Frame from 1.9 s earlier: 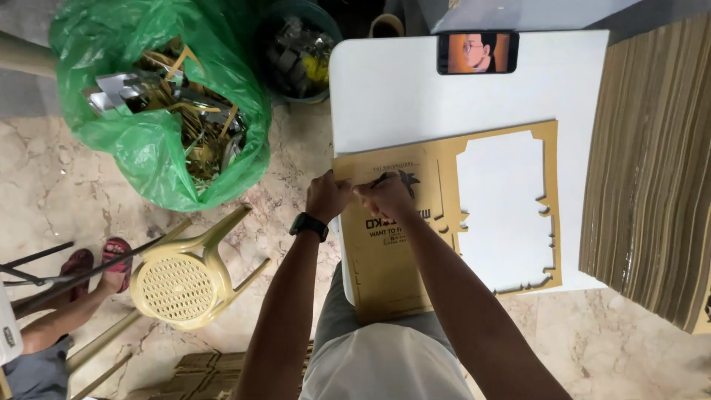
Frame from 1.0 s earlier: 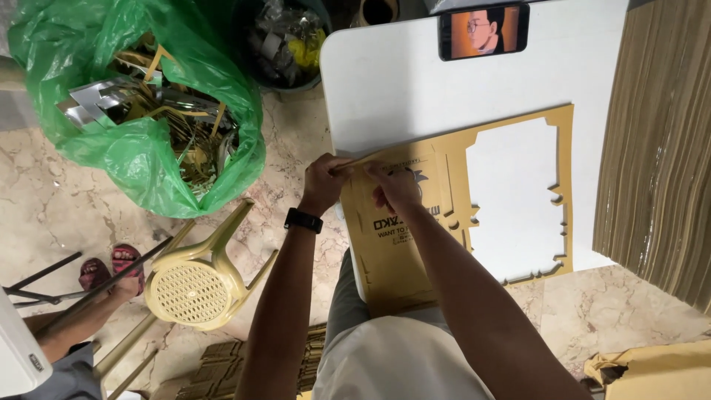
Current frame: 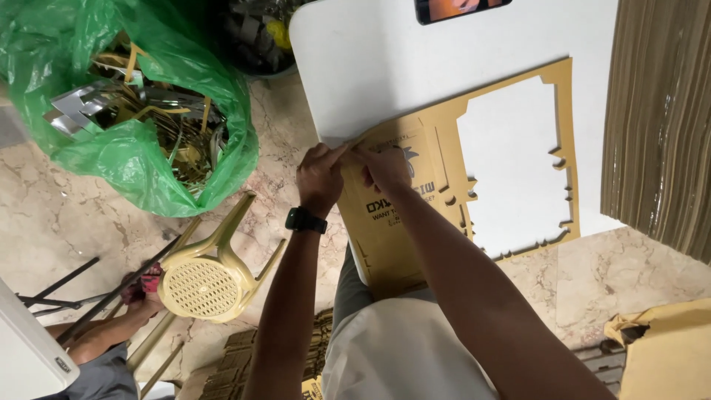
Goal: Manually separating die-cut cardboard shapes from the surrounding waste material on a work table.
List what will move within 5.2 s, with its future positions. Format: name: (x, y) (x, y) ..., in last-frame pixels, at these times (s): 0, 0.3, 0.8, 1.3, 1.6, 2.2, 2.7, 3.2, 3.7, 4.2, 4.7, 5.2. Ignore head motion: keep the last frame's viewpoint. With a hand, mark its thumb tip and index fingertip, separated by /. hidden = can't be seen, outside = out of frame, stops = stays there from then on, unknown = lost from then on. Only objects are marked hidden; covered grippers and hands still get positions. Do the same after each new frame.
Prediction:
left hand: (339, 161)/(347, 148) (348, 164)/(334, 144) (350, 166)/(324, 161) (351, 167)/(330, 164) (352, 173)/(341, 163) (342, 159)/(339, 153) (350, 159)/(336, 154) (349, 170)/(336, 155) (350, 168)/(333, 170) (345, 162)/(336, 164) (344, 157)/(346, 159) (377, 188)/(370, 185)
right hand: (351, 147)/(364, 178) (348, 162)/(363, 179) (345, 160)/(364, 183) (348, 157)/(364, 184) (352, 161)/(365, 185) (349, 150)/(362, 180) (355, 156)/(363, 178) (349, 163)/(362, 182) (350, 159)/(361, 181) (347, 168)/(367, 187) (349, 146)/(366, 179) (345, 150)/(360, 167)

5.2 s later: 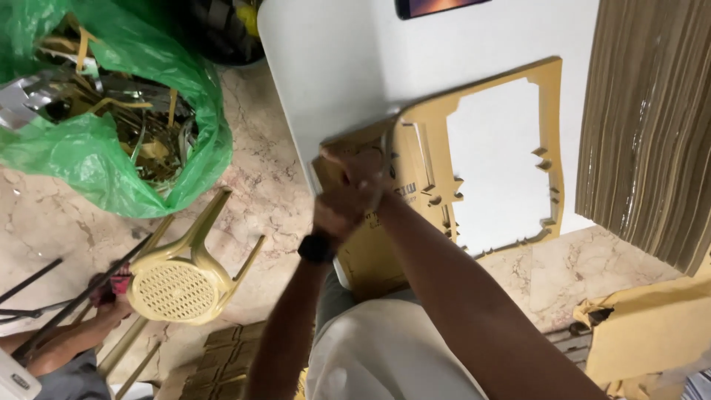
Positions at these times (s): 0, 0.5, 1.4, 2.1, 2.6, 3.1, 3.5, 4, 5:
printed die-cut cardboard sheet stack: (447, 181) (447, 182) (443, 173) (442, 179) (451, 186) (449, 186) (435, 194) stops
left hand: (357, 178)/(349, 175) (324, 165)/(333, 155) (330, 189)/(331, 213) (316, 193)/(295, 180) (345, 235)/(335, 224) (342, 238)/(330, 225) (334, 232)/(320, 220) (337, 232)/(329, 234) (342, 253)/(330, 249)
right hand: (321, 139)/(339, 156) (345, 173)/(357, 186) (340, 220)/(362, 230) (350, 221)/(364, 228) (363, 233)/(367, 245) (362, 228)/(372, 243) (338, 236)/(352, 252) (338, 227)/(349, 243) (348, 251)/(360, 259)

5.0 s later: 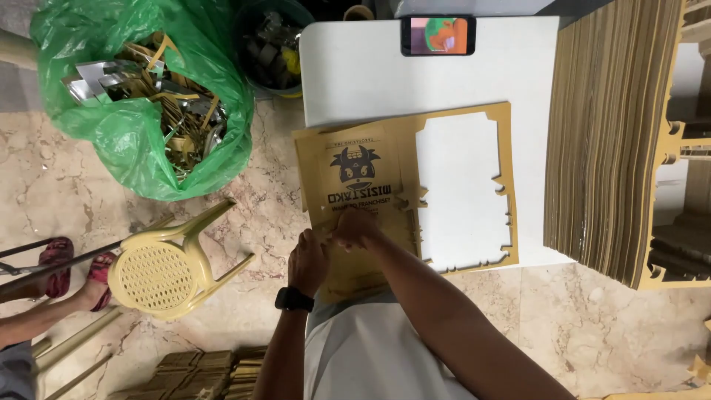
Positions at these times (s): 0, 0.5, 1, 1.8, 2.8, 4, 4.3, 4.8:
left hand: (323, 244)/(313, 240) (327, 260)/(317, 253) (330, 264)/(323, 266) (343, 284)/(341, 290) (372, 280)/(371, 283) (360, 281)/(335, 286) (339, 282)/(327, 286) (336, 285)/(330, 289)
right hand: (329, 240)/(339, 248) (335, 267)/(341, 260) (361, 275)/(366, 270) (332, 268)/(349, 267) (376, 279)/(387, 279) (343, 268)/(357, 276) (332, 281)/(355, 290) (335, 286)/(349, 291)

